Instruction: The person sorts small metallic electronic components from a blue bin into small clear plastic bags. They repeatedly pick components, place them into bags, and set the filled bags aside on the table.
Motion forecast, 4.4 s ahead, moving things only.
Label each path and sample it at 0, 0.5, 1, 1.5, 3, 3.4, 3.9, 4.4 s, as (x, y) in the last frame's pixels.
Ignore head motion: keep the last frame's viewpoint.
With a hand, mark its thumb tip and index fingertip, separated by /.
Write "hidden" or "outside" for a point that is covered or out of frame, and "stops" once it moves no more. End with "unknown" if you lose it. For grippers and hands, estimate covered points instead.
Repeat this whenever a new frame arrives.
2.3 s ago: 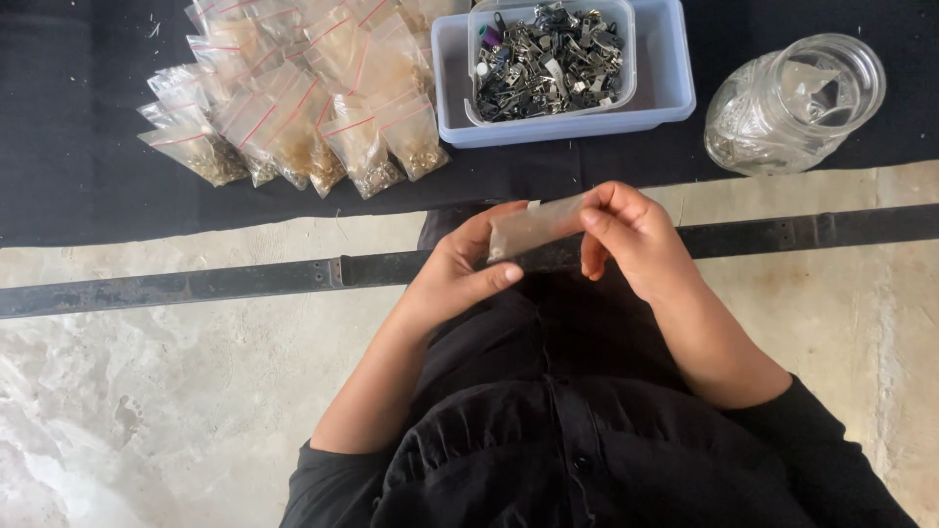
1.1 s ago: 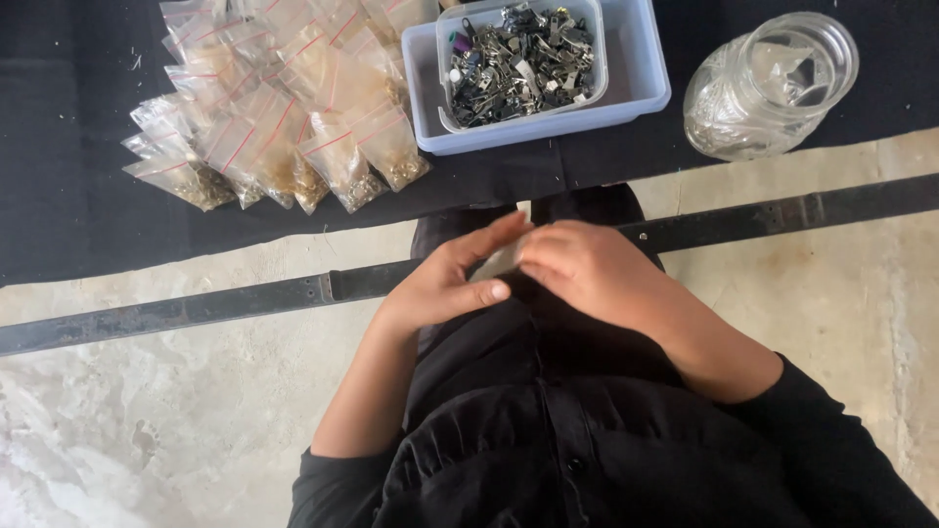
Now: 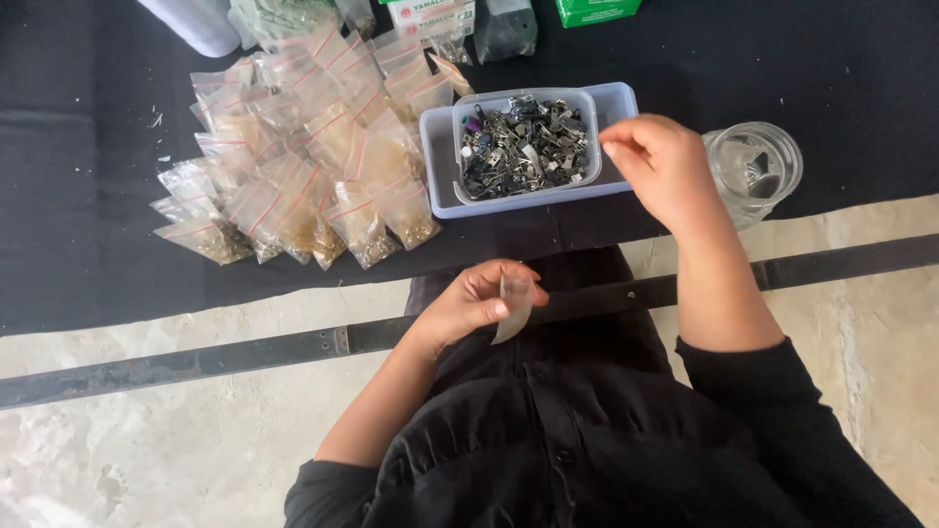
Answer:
small clear zip bag: (512, 305) (536, 301) (523, 272) (519, 271) stops
handful of small metal parts: hidden hidden (595, 123) hidden (596, 125) (592, 123) (559, 135) (596, 95)
left hand: (517, 312)/(539, 274) (536, 326)/(558, 279) (527, 297)/(541, 246) (529, 301)/(534, 244) (519, 295)/(532, 258) stops
right hand: (605, 145)/(600, 138) (562, 146)/(561, 132) (599, 111)/(599, 101) (548, 170)/(546, 164) (572, 140)/(573, 139) (589, 107)/(600, 101) (554, 144)/(554, 133) (608, 69)/(592, 72)

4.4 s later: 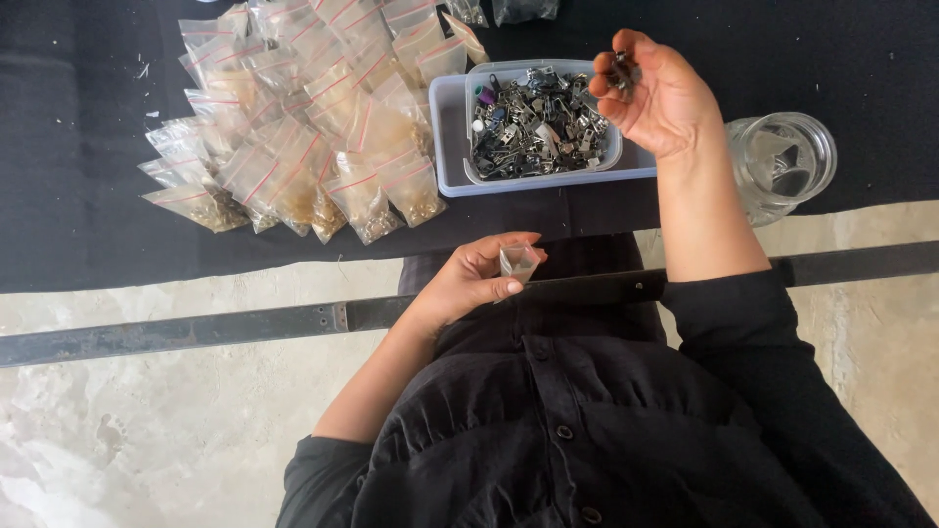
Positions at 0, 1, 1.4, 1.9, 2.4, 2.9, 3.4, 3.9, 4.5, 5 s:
small clear zip bag: (518, 264) (516, 266) (513, 265) (512, 262) (512, 260) (502, 247) (492, 153) (523, 106) (521, 108) (524, 101)
handful of small metal parts: (619, 72) (607, 85) (586, 89) (562, 95) (571, 104) (572, 86) (573, 68) (585, 40) (543, 75) (545, 70)
left hand: (518, 286)/(534, 249) (517, 285)/(535, 244) (514, 282)/(529, 233) (515, 286)/(526, 229) (519, 281)/(527, 228) (514, 273)/(514, 212) (516, 192)/(500, 112) (546, 127)/(525, 71) (545, 122)/(523, 71) (551, 116)/(528, 58)
right hand: (635, 44)/(617, 46) (620, 61)/(609, 61) (544, 108)/(533, 104) (547, 108)/(542, 98) (540, 69)/(549, 88) (526, 96)/(518, 96) (581, 44)/(565, 42) (567, 54)/(555, 44) (548, 89)/(521, 91) (557, 79)/(521, 72)

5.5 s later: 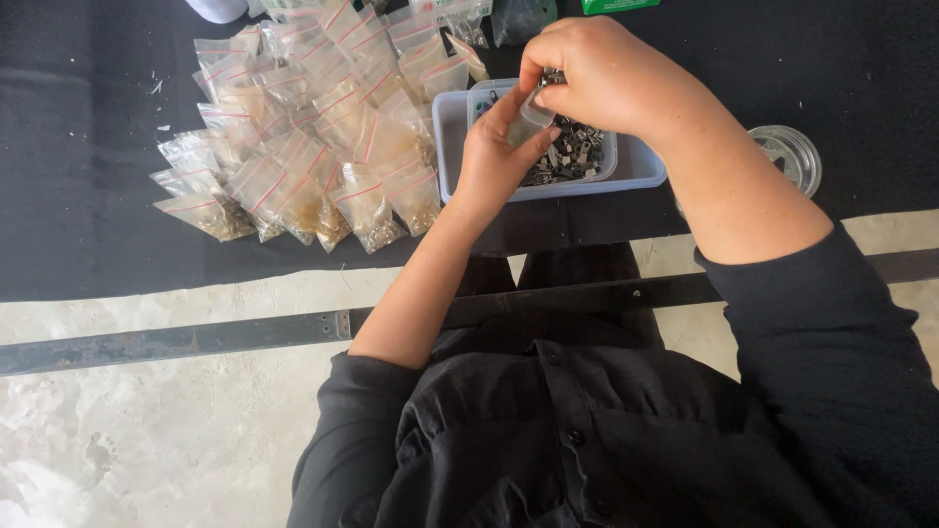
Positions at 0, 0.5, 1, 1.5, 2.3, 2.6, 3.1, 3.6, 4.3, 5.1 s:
small clear zip bag: (531, 116) (524, 116) (467, 81) (464, 92) (472, 95) (466, 96) (471, 98) (465, 103) (470, 102) (475, 106)
left hand: (553, 131)/(533, 83) (547, 129)/(532, 92) (492, 96)/(466, 49) (486, 104)/(470, 55) (492, 107)/(474, 64) (488, 110)/(469, 65) (492, 110)/(474, 66) (484, 112)/(467, 70) (488, 112)/(475, 75) (492, 113)/(479, 76)
right hand: (540, 96)/(532, 94) (540, 95)/(525, 92) (555, 93)/(540, 93) (552, 157)/(521, 150) (536, 145)/(523, 146) (534, 125)/(521, 120) (532, 91)/(536, 91) (519, 121)/(516, 119) (513, 137)/(510, 144) (549, 93)/(538, 98)

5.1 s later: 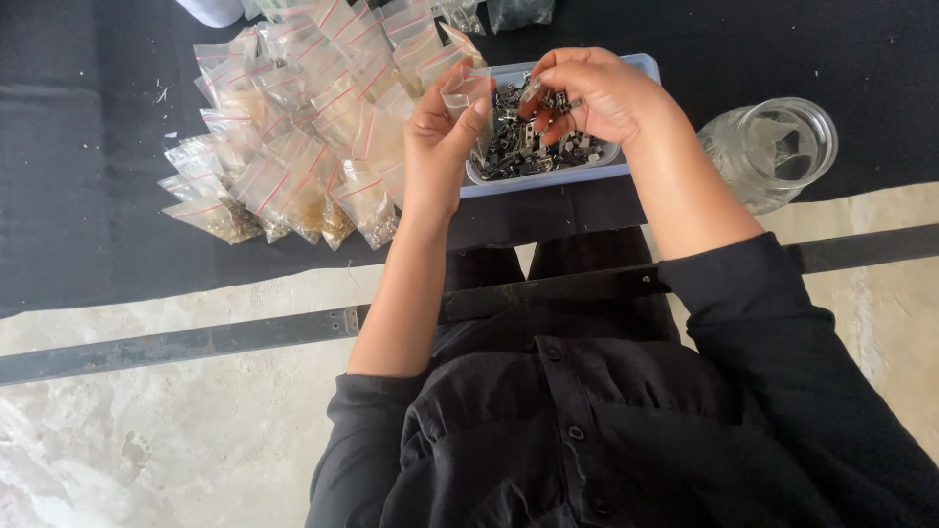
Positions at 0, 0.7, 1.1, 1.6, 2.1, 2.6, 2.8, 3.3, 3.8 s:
small clear zip bag: (465, 97) (516, 110) (513, 116) stops
handful of small metal parts: (549, 103) (559, 52) (532, 90) (527, 87) (515, 74) (492, 89) (496, 95) (501, 89) (507, 95)
left hand: (482, 104)/(469, 67) (534, 126)/(520, 77) (536, 125)/(521, 81) (533, 124)/(512, 76) (534, 125)/(515, 78) (528, 124)/(520, 113) (529, 123)/(522, 108) (528, 124)/(517, 81) (529, 126)/(517, 87)
right hand: (541, 79)/(531, 85) (575, 63)/(537, 63) (548, 94)/(523, 102) (525, 96)/(516, 105) (512, 82)/(490, 86) (511, 95)/(507, 104) (520, 90)/(510, 99) (521, 57)/(507, 65) (516, 98)/(493, 86)

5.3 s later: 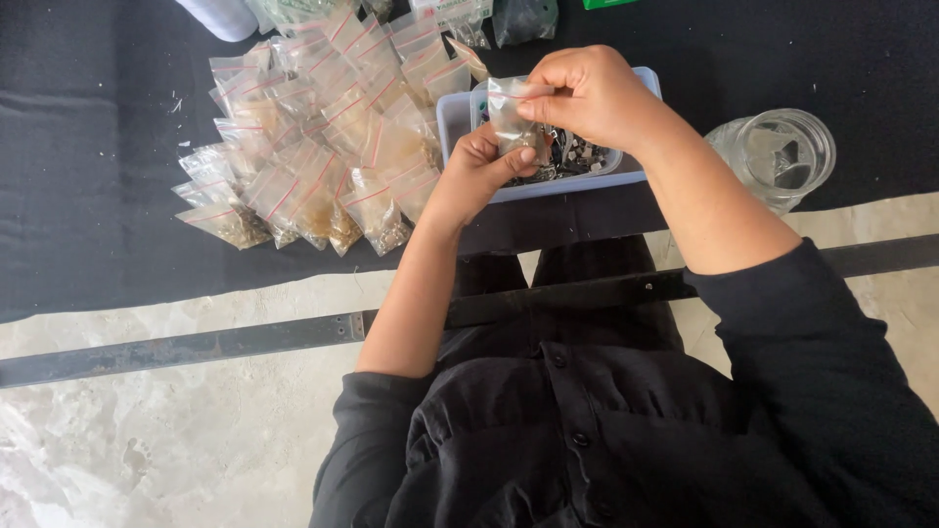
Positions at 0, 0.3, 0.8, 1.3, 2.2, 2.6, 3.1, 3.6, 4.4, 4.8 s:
small clear zip bag: (516, 117) (511, 113) (501, 124) (525, 127) (500, 39) stops
left hand: (534, 151)/(543, 138) (523, 144)/(532, 128) (494, 131)/(510, 98) (499, 154)/(486, 106) (531, 292)/(538, 272) (531, 286)/(537, 264) (531, 283)/(537, 263) (531, 285)/(535, 264) (531, 288)/(534, 264) (541, 283)/(550, 252)
right hand: (519, 110)/(531, 112) (513, 99)/(517, 104) (518, 115)/(495, 106) (543, 100)/(539, 107) (521, 21)/(506, 19) (529, 12)/outside (779, 121)/(760, 127) (772, 150)/(747, 133) (768, 164)/(765, 171) (811, 167)/(818, 153)

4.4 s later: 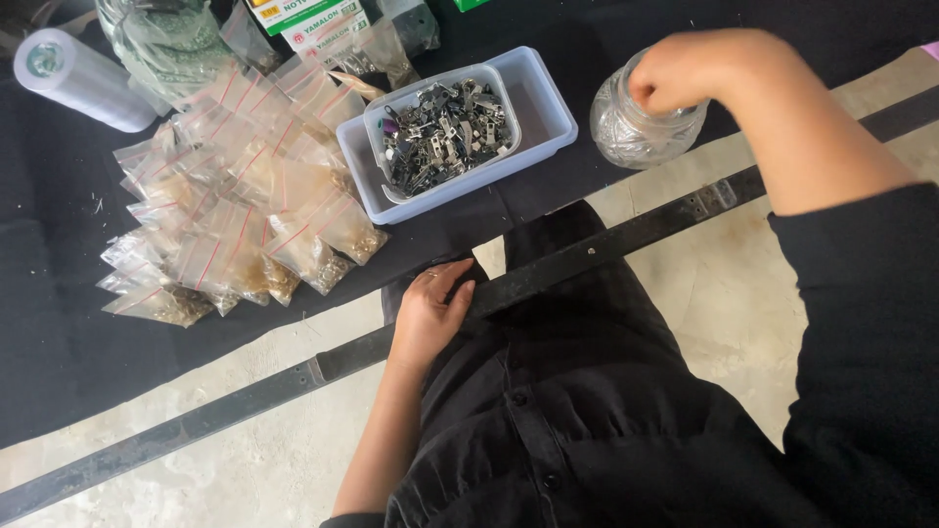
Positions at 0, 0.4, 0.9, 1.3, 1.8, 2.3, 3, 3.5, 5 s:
small clear zip bag: hidden (652, 97) (511, 209) (501, 251) (506, 275) (502, 286) (494, 324) (483, 294) (485, 309)
left hand: (471, 285)/(469, 261) (477, 276)/(476, 245) (492, 230)/(488, 194) (484, 240)/(469, 236) (519, 259)/(504, 250) (532, 296)/(518, 251) (510, 339)/(526, 292) (486, 309)/(497, 272) (479, 323)/(501, 293)
right hand: (651, 104)/(655, 112) (677, 93)/(679, 78) (515, 223)/(512, 240) (537, 268)/(532, 257) (526, 264)/(514, 252) (517, 304)/(517, 288) (501, 338)/(506, 336) (475, 279)/(458, 271) (436, 122)/(433, 120)

